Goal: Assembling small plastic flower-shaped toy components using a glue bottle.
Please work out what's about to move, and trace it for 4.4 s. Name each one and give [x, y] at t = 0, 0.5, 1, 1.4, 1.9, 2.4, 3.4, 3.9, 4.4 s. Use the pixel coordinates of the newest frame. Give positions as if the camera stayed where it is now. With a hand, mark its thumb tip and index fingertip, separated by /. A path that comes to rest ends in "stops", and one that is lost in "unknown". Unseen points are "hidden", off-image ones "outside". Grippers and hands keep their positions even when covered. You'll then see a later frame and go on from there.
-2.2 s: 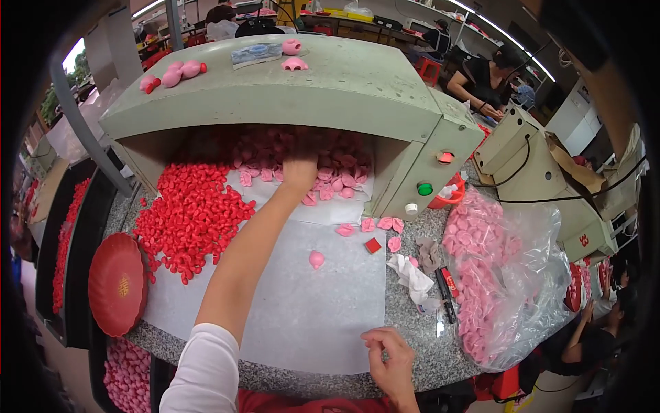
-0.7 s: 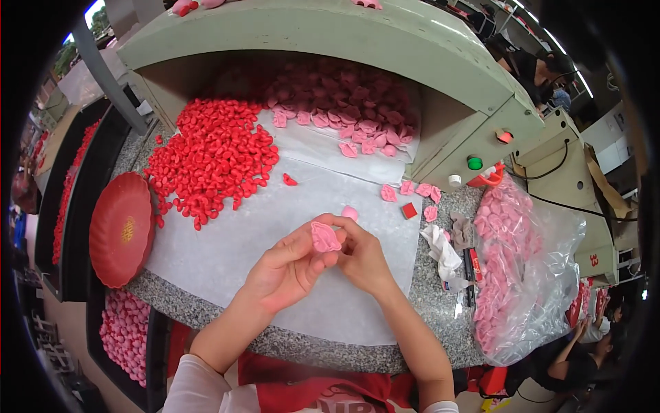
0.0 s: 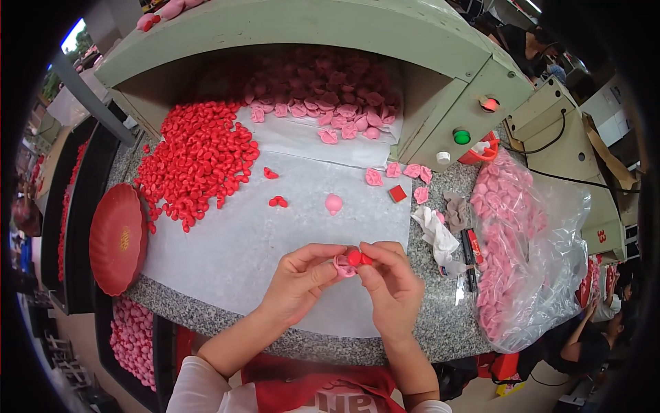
pink plastic toy shell: [343, 265] [342, 264] [340, 276] [337, 267] [342, 274] [335, 276] [332, 258] hidden hidden
small red plastic piece: [358, 258] [351, 270] [356, 278] [352, 275] [357, 276] [349, 279] [344, 263] hidden hidden
small bunch of pink plastic shells: [400, 172] [400, 172] [400, 172] [400, 172] [400, 172] [400, 172] [424, 200] [369, 253] [366, 253]
left hand: [329, 263]/[338, 248] [331, 262]/[343, 243] [349, 291]/[335, 266] [346, 277]/[332, 261] [339, 285]/[338, 268] [335, 286]/[335, 268] [335, 263]/[336, 254] [343, 276]/[343, 248] [344, 274]/[347, 252]
right hand: [361, 270]/[364, 247] [352, 282]/[354, 260] [356, 294]/[355, 272] [344, 290]/[351, 273] [345, 292]/[353, 273] [336, 299]/[347, 279] [408, 202]/[424, 195] [384, 246]/[367, 245] [360, 258]/[360, 248]

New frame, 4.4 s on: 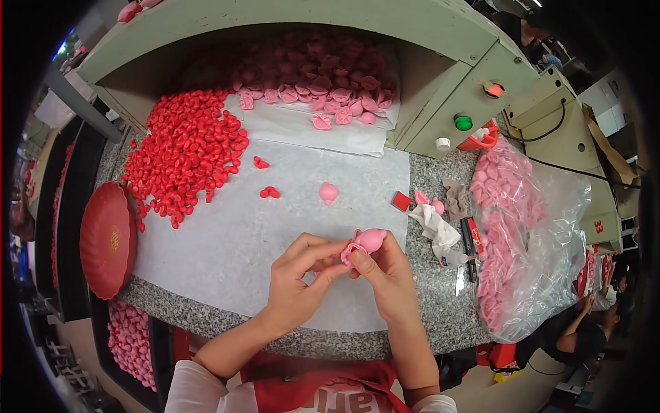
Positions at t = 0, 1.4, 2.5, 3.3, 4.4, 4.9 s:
small bunch of pink plastic shells: [363, 246] [350, 248] [352, 256] [345, 252] [349, 254] [416, 257]
left hand: [340, 269]/[343, 245] [323, 249]/[340, 238] [320, 250]/[336, 238] [312, 242]/[336, 240] [318, 250]/[336, 239] [350, 271]/[357, 253]
right hand: [357, 251]/[356, 240] [350, 262]/[353, 243] [373, 254]/[368, 235] [355, 266]/[374, 234] [353, 269]/[367, 230] [396, 264]/[404, 237]

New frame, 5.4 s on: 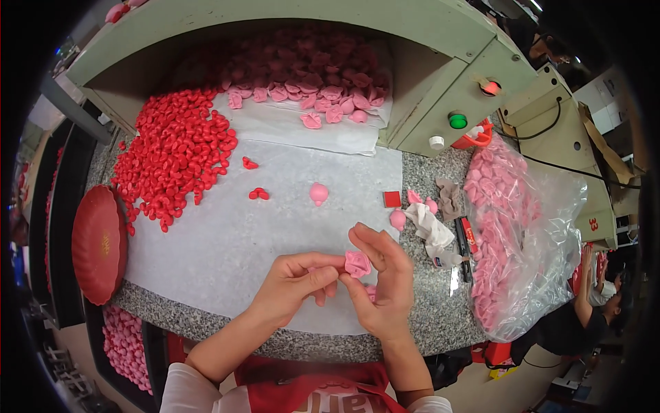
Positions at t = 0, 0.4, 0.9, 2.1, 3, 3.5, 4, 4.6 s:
small red plastic piece: hidden hidden hidden [335, 267] [327, 267] stops
clear plastic bag of pink shells: [523, 237] [523, 237] [523, 237] [536, 246] [557, 271] [566, 244] [547, 237] [519, 229]
small bunch of pink plastic shells: [357, 264] [320, 256] [325, 254] hidden hidden hidden hidden hidden
left hand: [332, 271]/[342, 258] [319, 257]/[321, 249] [319, 250]/[329, 236] [375, 303]/[377, 272] [524, 198]/[511, 197] [619, 143]/[600, 150] [561, 257]/[549, 214] outside
right hand: [347, 275]/[382, 227] [352, 252]/[365, 210] [392, 200]/[392, 192] [524, 261]/[525, 255] [527, 220]/[525, 203] [537, 205]/[532, 196] [529, 154]/[521, 145] [510, 154]/[503, 145]

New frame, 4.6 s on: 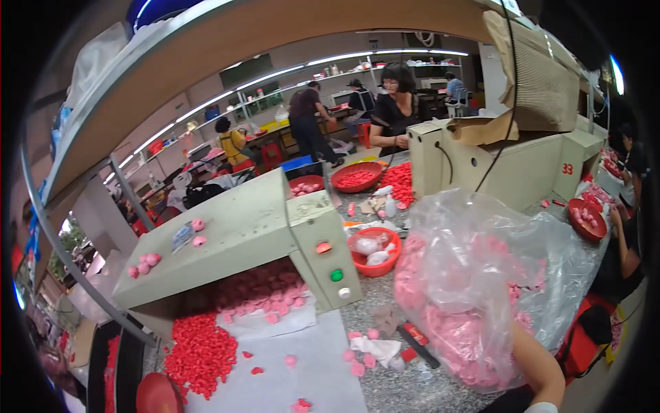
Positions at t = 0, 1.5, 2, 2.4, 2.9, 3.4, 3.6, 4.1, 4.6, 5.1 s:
pink plastic toy shell: [291, 360] [291, 360] [280, 356] [270, 386] [272, 387] [271, 387] [272, 387] [277, 389] [283, 391] [297, 397]
handful of pink plastic shells: hidden [540, 283] [382, 385] [340, 348] [337, 355] [349, 354] stops
left hand: outside [248, 377]/[245, 366] [286, 361]/[282, 348] [260, 389]/[273, 372] [267, 393]/[270, 373] [272, 398]/[266, 378] [273, 397]/[266, 377] [229, 299]/[242, 301] [274, 388]/[291, 374] [287, 399]/[295, 383]
right hand: [431, 235]/[423, 233] [529, 261]/[526, 262] [378, 392]/[371, 375] [338, 359]/[331, 342] [337, 377]/[328, 367] [355, 375]/[341, 366] [353, 376]/[340, 368] [338, 407]/[325, 397] [312, 405]/[302, 393] [314, 402]/[307, 391]

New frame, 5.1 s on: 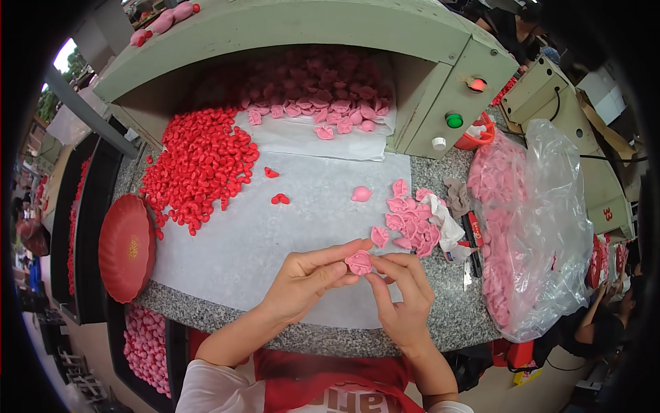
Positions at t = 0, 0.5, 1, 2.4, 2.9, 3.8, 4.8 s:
pink plastic toy shell: hidden hidden hidden [372, 289] [373, 279] [329, 227] [352, 247]
small red plastic piece: hidden hidden hidden [384, 295] [387, 285] [330, 240] [348, 260]
left hand: [345, 265]/[358, 240] [351, 274]/[364, 251] [369, 260]/[378, 249] [374, 297]/[378, 270] [374, 284]/[373, 274] [314, 236]/[330, 208] [325, 239]/[353, 230]
right hand: [373, 275]/[376, 259] [373, 281]/[376, 273] [388, 279]/[392, 277] [387, 300]/[397, 282] [380, 291]/[393, 278] [464, 273]/[489, 261] [411, 278]/[425, 246]

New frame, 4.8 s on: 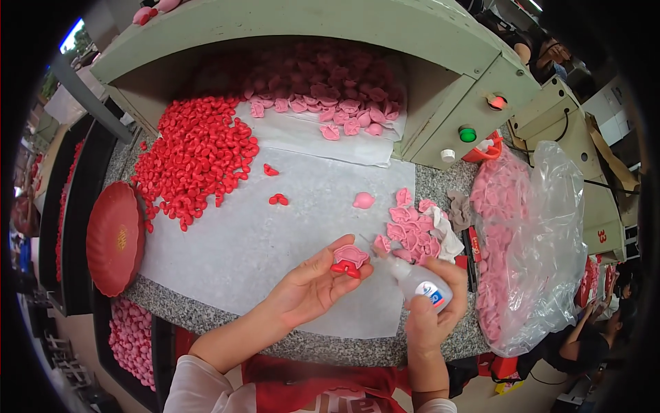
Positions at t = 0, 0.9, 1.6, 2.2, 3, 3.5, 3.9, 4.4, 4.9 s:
glue bottle: [423, 287] [391, 324] [391, 323] [393, 326] [394, 326] [395, 320] [404, 317] [406, 317] [408, 314]
right hand: [412, 295]/[429, 262] [372, 317]/[390, 298] [372, 315]/[390, 296] [373, 316]/[390, 297] [378, 318]/[394, 301] [376, 309]/[394, 293] [384, 307]/[403, 291] [393, 308]/[409, 291] [394, 307]/[410, 290]

